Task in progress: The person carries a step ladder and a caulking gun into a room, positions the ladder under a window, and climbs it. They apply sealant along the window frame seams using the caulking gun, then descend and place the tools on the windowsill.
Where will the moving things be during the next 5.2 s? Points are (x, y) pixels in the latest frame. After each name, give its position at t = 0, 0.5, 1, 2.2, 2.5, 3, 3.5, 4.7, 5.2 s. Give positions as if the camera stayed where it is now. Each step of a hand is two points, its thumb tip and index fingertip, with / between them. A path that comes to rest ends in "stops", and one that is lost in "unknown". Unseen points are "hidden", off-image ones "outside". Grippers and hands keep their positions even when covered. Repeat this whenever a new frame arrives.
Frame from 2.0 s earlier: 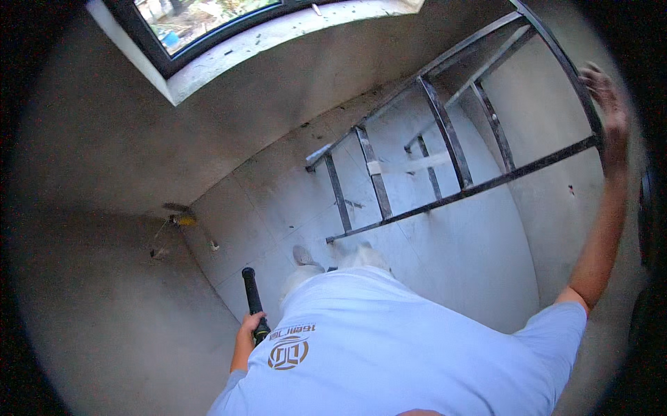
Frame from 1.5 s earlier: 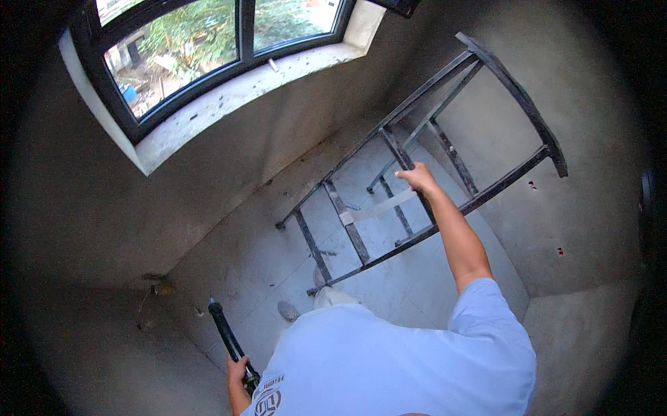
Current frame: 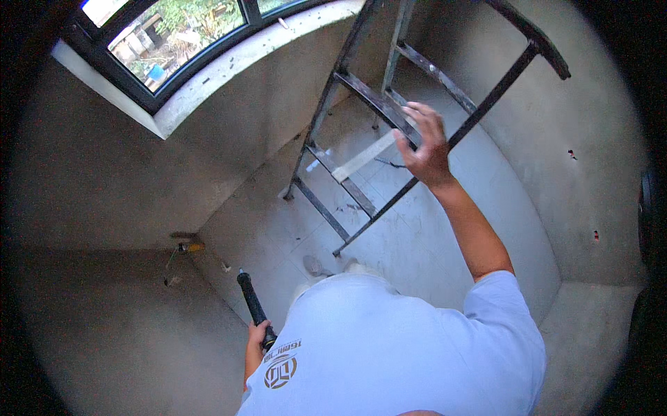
dark metal step ladder: (401, 130) (410, 81) stops
black caulking gun: (257, 312) (254, 306) (263, 283) (241, 186) (231, 191) (226, 207) (235, 196) (223, 230) (234, 250)
left hand: (270, 321)/(264, 320) (268, 317)/(263, 317) (278, 293)/(268, 295) (241, 222)/(234, 225) (246, 213)/(239, 218) (246, 195)/(238, 201) (249, 190)/(241, 196) (240, 259)/(232, 263) (250, 264)/(240, 269)
right hand: (400, 133)/(408, 110) (598, 71)/(593, 55) outside outside outside outside outside outside outside

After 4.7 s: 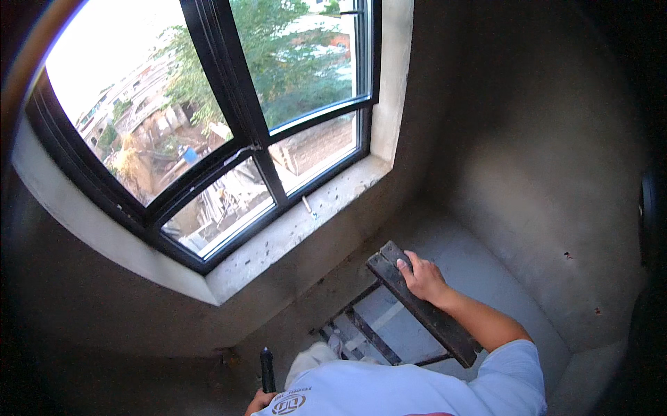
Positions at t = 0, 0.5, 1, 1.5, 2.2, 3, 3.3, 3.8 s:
black caulking gun: (268, 374) (276, 389) (274, 383) (283, 389) (288, 375) (309, 415) (310, 405) (247, 373)
left hand: (280, 395)/(273, 394) (287, 399)/(279, 399) (286, 397)/(266, 388) (293, 396)/(277, 388) (297, 385)/(284, 377) outside (344, 407)/(323, 413) (294, 386)/(267, 389)
right hand: (401, 262)/(408, 251) (402, 277)/(413, 256) (398, 296)/(411, 268) (400, 300)/(414, 280) (407, 287)/(423, 277) (306, 31)/(332, 29) (355, 78)/(360, 74) (416, 251)/(417, 246)

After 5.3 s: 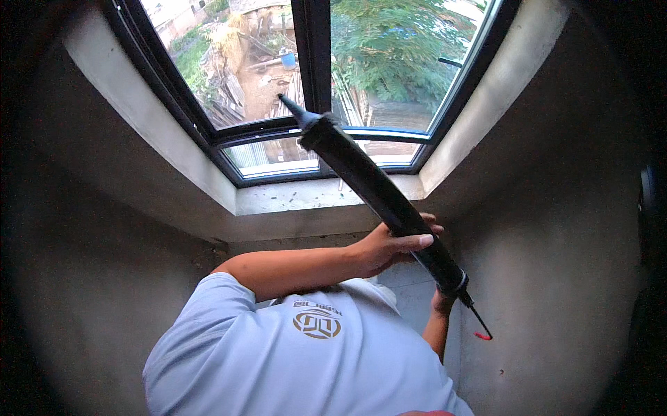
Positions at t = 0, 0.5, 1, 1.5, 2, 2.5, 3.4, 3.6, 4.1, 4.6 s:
black caulking gun: (391, 208) (420, 219) (426, 215) (431, 240) (433, 189) (479, 70) outside stops
left hand: (428, 241)/(432, 219) (411, 218)/(409, 205) (419, 202)/(413, 191) (412, 264)/(431, 226) (420, 183)/(438, 163) outside/(447, 14) outside outside outside outside
right hand: (442, 277)/(447, 266) (469, 309)/(445, 304) (459, 318)/(443, 309) (470, 318)/(461, 301) (471, 295)/(473, 276) (497, 212)/(476, 178) (542, 62)/(499, 46) (539, 57)/(497, 43) (542, 50)/(505, 43) (548, 56)/(511, 52)

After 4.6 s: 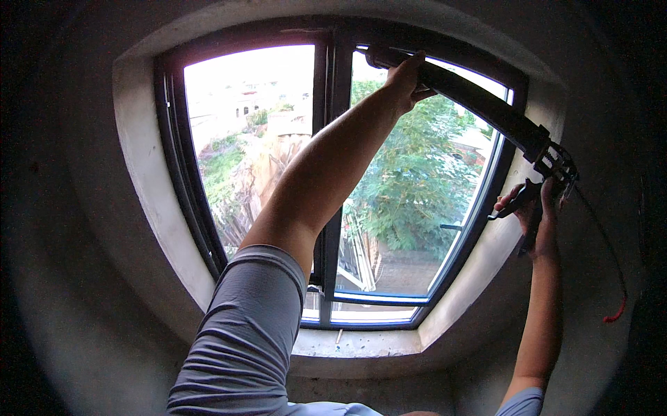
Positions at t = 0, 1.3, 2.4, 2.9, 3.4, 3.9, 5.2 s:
black caulking gun: (487, 107) (473, 177) (432, 258) (405, 307) (383, 342) (381, 351) (380, 342)
left hand: (420, 54)/(424, 62) (417, 123)/(418, 137) (399, 209)/(397, 217) (380, 269)/(382, 273) (367, 306)/(370, 309) (365, 312)/(368, 318) (350, 300)/(363, 311)
right hand: (550, 182)/(514, 191) (535, 259)/(515, 285) (481, 340)/(454, 339) (437, 374)/(428, 373) (408, 400)/(405, 398) outside/(408, 407) (394, 396)/(413, 378)

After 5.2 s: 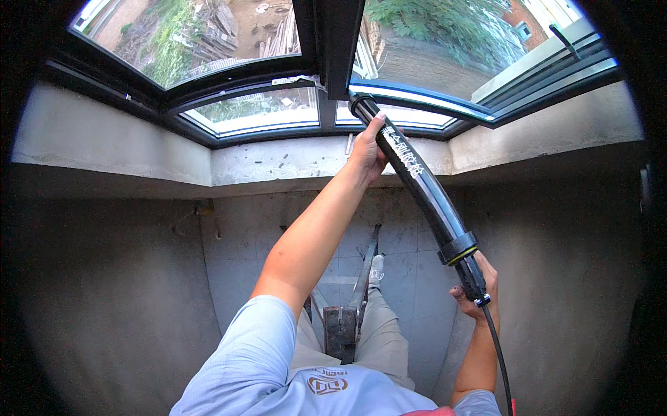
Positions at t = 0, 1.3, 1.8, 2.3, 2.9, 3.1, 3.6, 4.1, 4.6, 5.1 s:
black caulking gun: (427, 192) (487, 209) (514, 215) (514, 214) (497, 244) (504, 251) hidden hidden hidden hidden
left hand: (378, 114)/(395, 129) (457, 131)/(467, 147) (496, 143)/(501, 159) (504, 143)/(505, 156) (482, 180)/(473, 191) (495, 176)/(483, 185) unknown
right hand: (444, 291)/(465, 259) (497, 289)/(519, 290) (515, 288)/(532, 292) (523, 298)/(519, 277) (499, 308)/(497, 317) (497, 328)/(493, 329) (610, 249)/(640, 220) unknown

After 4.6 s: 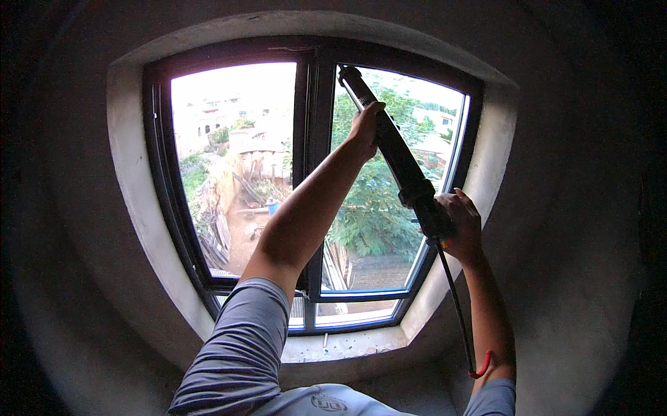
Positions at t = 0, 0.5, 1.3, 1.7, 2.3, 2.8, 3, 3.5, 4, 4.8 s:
black caulking gun: (401, 161) (400, 160) (419, 166) (447, 173) (482, 183) (489, 186) (490, 181) (505, 167) (524, 157) (532, 154)
left hand: (380, 103)/(382, 108) (379, 104)/(380, 109) (409, 113)/(408, 119) (440, 122)/(438, 128) (482, 137)/(481, 145) (489, 138)/(487, 146) (489, 135)/(487, 142) (499, 124)/(501, 133) (505, 111)/(492, 116) (517, 108)/(524, 130)
right hand: (430, 221)/(437, 200) (431, 220)/(439, 205) (442, 230)/(458, 228) (459, 235)/(477, 238) (493, 236)/(502, 242) (494, 235)/(505, 238) (481, 245)/(501, 225) (496, 225)/(507, 222) (517, 209)/(522, 205) (525, 199)/(524, 215)

